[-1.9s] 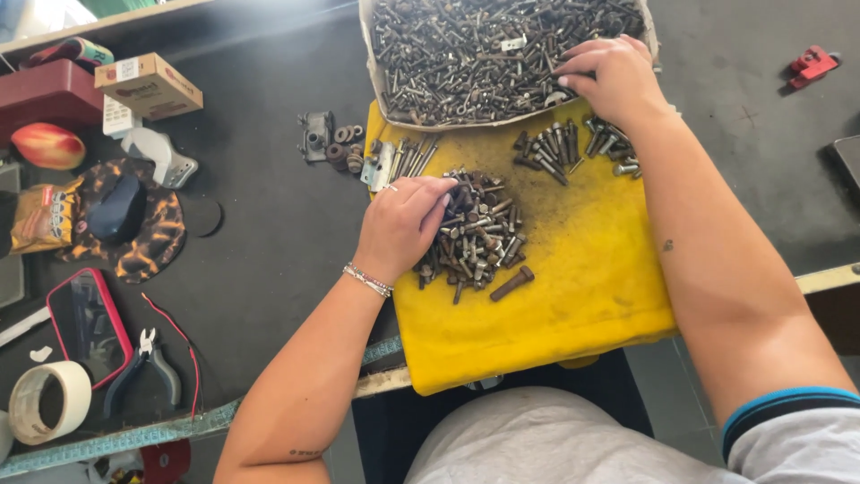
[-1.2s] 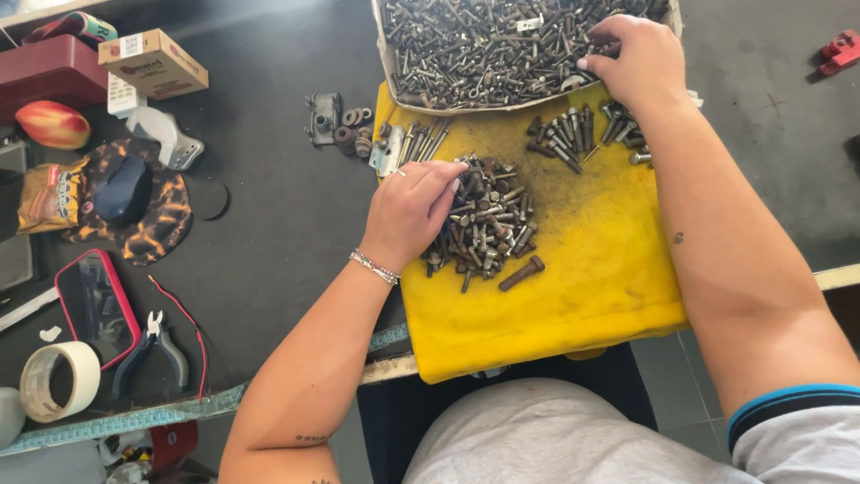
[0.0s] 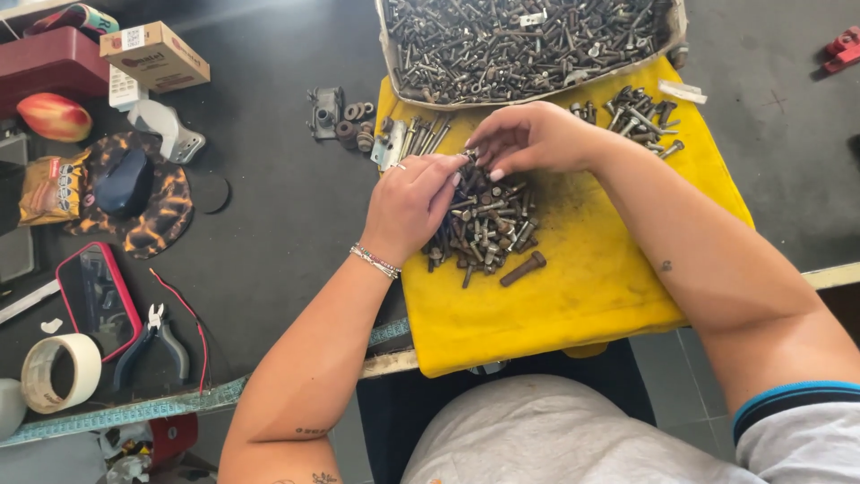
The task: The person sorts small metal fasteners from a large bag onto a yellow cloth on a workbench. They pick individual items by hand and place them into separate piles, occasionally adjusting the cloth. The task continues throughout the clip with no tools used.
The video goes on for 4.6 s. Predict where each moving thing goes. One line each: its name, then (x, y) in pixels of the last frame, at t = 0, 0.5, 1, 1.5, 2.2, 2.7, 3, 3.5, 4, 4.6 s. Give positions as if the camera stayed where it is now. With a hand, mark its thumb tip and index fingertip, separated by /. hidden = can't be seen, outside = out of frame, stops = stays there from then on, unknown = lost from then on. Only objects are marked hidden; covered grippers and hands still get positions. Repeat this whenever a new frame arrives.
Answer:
short hex bolt: hidden hidden hidden hidden (599, 44) (618, 16) (617, 20) (644, 106) hidden hidden
right hand: (498, 179)/(475, 140) outside (593, 37)/(595, 23) (561, 67)/(567, 58) (597, 40)/(596, 37) (616, 19)/(615, 37) (614, 26)/(616, 27) (644, 110)/(657, 106) (662, 65)/(687, 70) (650, 28)/(659, 24)

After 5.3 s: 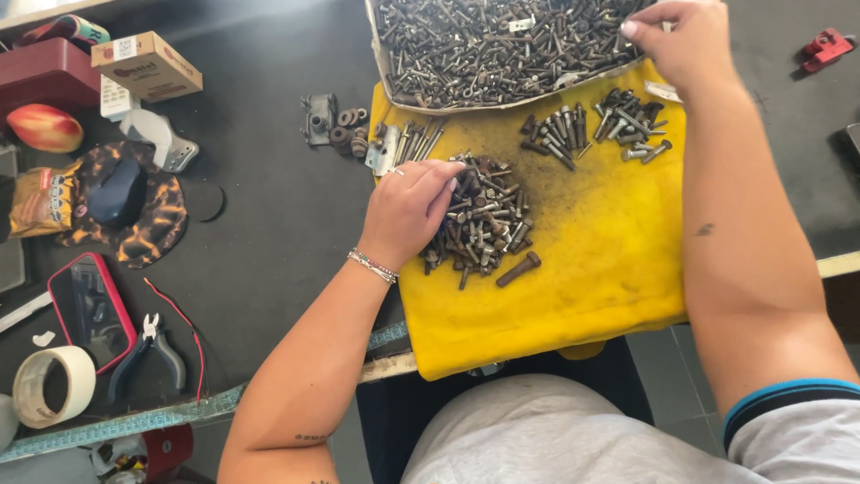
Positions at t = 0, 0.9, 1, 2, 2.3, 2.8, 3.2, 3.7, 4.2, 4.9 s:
dark hex bolt: (626, 27) (553, 121) (552, 121) hidden hidden hidden hidden hidden hidden hidden
right hand: (626, 27)/(630, 25) (557, 122)/(561, 116) (557, 121)/(560, 112) (637, 1)/(639, 12) (624, 8)/(628, 17) (576, 50)/(590, 47) (566, 63)/(582, 58) (572, 59)/(583, 69) (587, 41)/(588, 39) (524, 55)/(518, 45)

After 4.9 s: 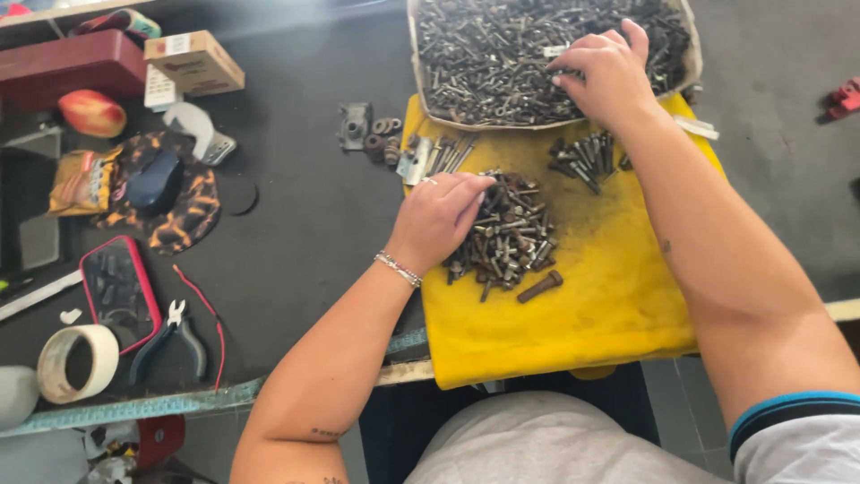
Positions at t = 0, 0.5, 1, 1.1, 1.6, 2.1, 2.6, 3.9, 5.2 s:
thick gray bolt: hidden (545, 77) (583, 17) (586, 18) (553, 62) (557, 64) hidden hidden hidden
left hand: (479, 195)/(493, 181) (475, 192)/(490, 181) (475, 190)/(487, 180) (474, 190)/(488, 180) (474, 190)/(488, 178) (472, 186)/(485, 172) (507, 97)/(511, 82) (535, 76)/(530, 68) (516, 187)/(523, 164)
right hand: (558, 80)/(552, 70) (545, 80)/(541, 67) (590, 10)/(586, 10) (601, 0)/(597, 9) (552, 68)/(554, 56) (548, 75)/(556, 61) (548, 72)/(551, 67) (571, 55)/(566, 47) (548, 66)/(550, 50)

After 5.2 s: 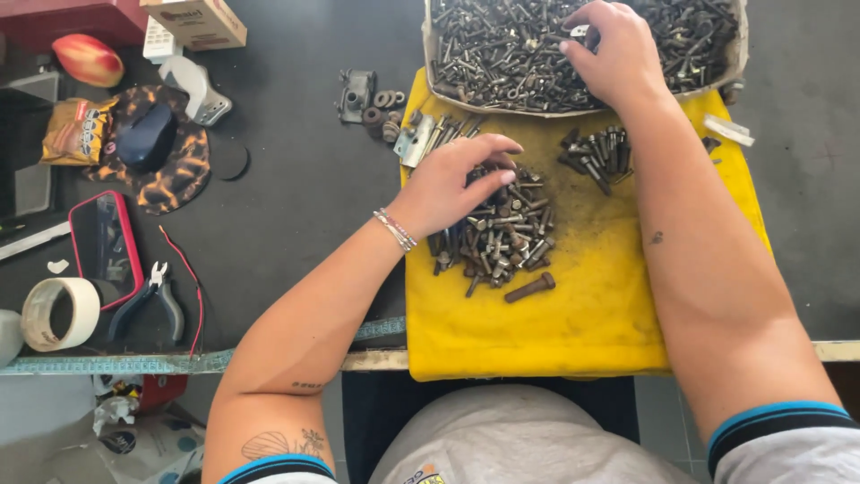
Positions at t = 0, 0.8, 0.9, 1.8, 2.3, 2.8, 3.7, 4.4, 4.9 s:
brown steel bolt: (578, 35) (518, 182) (520, 182) hidden hidden hidden hidden hidden hidden
left hand: (509, 175)/(520, 151) (503, 196)/(511, 168) (502, 195)/(510, 166) (496, 185)/(506, 163) (499, 178)/(509, 156) (473, 133)/(478, 113) (464, 128)/(466, 102) stops
right hand: (566, 43)/(570, 25) (537, 211)/(512, 176) (539, 213)/(511, 176) (546, 180)/(518, 146) (589, 126)/(567, 97) unknown

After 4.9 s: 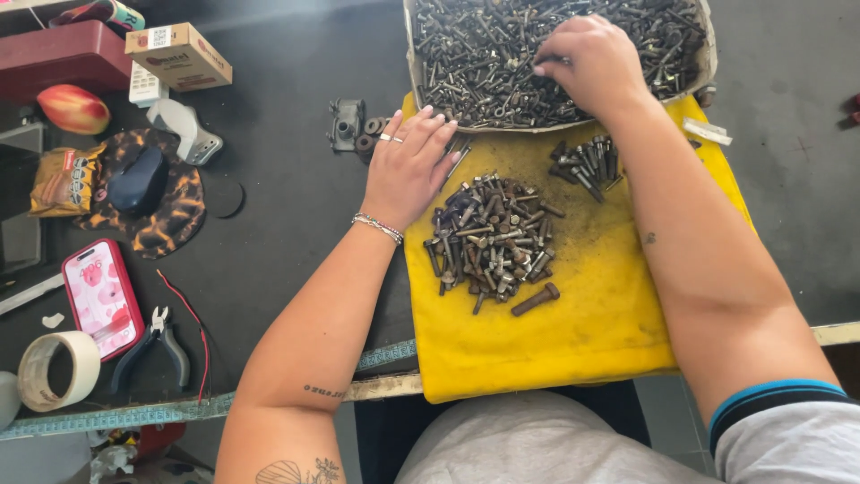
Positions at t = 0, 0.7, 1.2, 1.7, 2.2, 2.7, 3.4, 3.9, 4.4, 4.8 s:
small dark bolt: (540, 63) (495, 223) hidden hidden hidden hidden hidden hidden hidden hidden
steel hex bolt: hidden hidden hidden (471, 44) (628, 143) (684, 150) (668, 150) hidden hidden hidden
short rusty bolt: hidden hidden hidden hidden hidden hidden (637, 183) (634, 181) (695, 147) (715, 104)
right hand: (534, 71)/(538, 62) (499, 233)/(482, 220) (478, 57)/(462, 50) (477, 49)/(471, 37) (638, 142)/(646, 126) (683, 162)/(692, 150) (670, 158)/(672, 150) (633, 192)/(630, 176) (694, 156)/(695, 148) (722, 106)/(722, 105)

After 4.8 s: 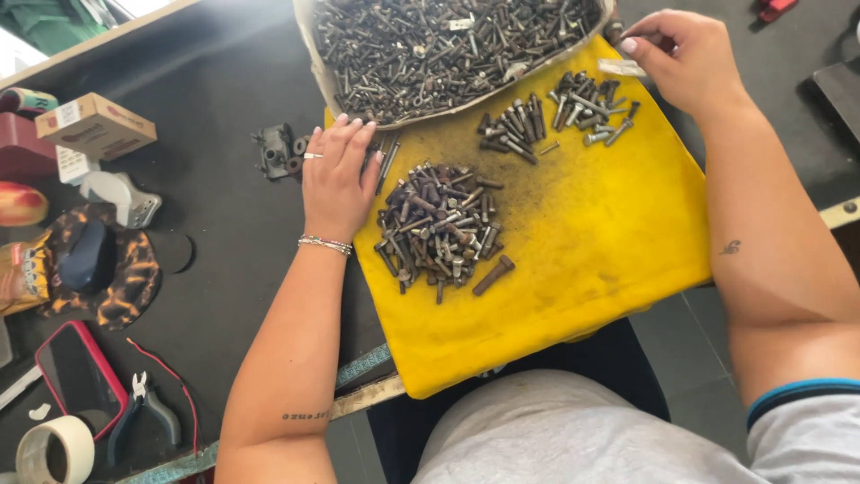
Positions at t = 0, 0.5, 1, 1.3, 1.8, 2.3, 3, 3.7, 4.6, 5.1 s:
short rusty bolt: (621, 39) (639, 29) (616, 47) (616, 46) (618, 41) (620, 44) hidden hidden hidden hidden
left hand: (374, 153)/(374, 128) (374, 155)/(375, 129) (372, 152)/(376, 127) (372, 152)/(377, 127) (371, 154)/(374, 127) (369, 156)/(372, 128) (371, 155)/(374, 128) (568, 325)/(578, 271) (488, 383)/(484, 352) (455, 382)/(457, 378)
right hand: (629, 39)/(629, 38) (652, 10)/(633, 37) (629, 25)/(612, 58) (627, 25)/(614, 64) (633, 22)/(613, 56) (632, 22)/(627, 71) (609, 53)/(614, 19) (594, 325)/(578, 271) (668, 322)/(669, 276) (692, 291)/(696, 275)

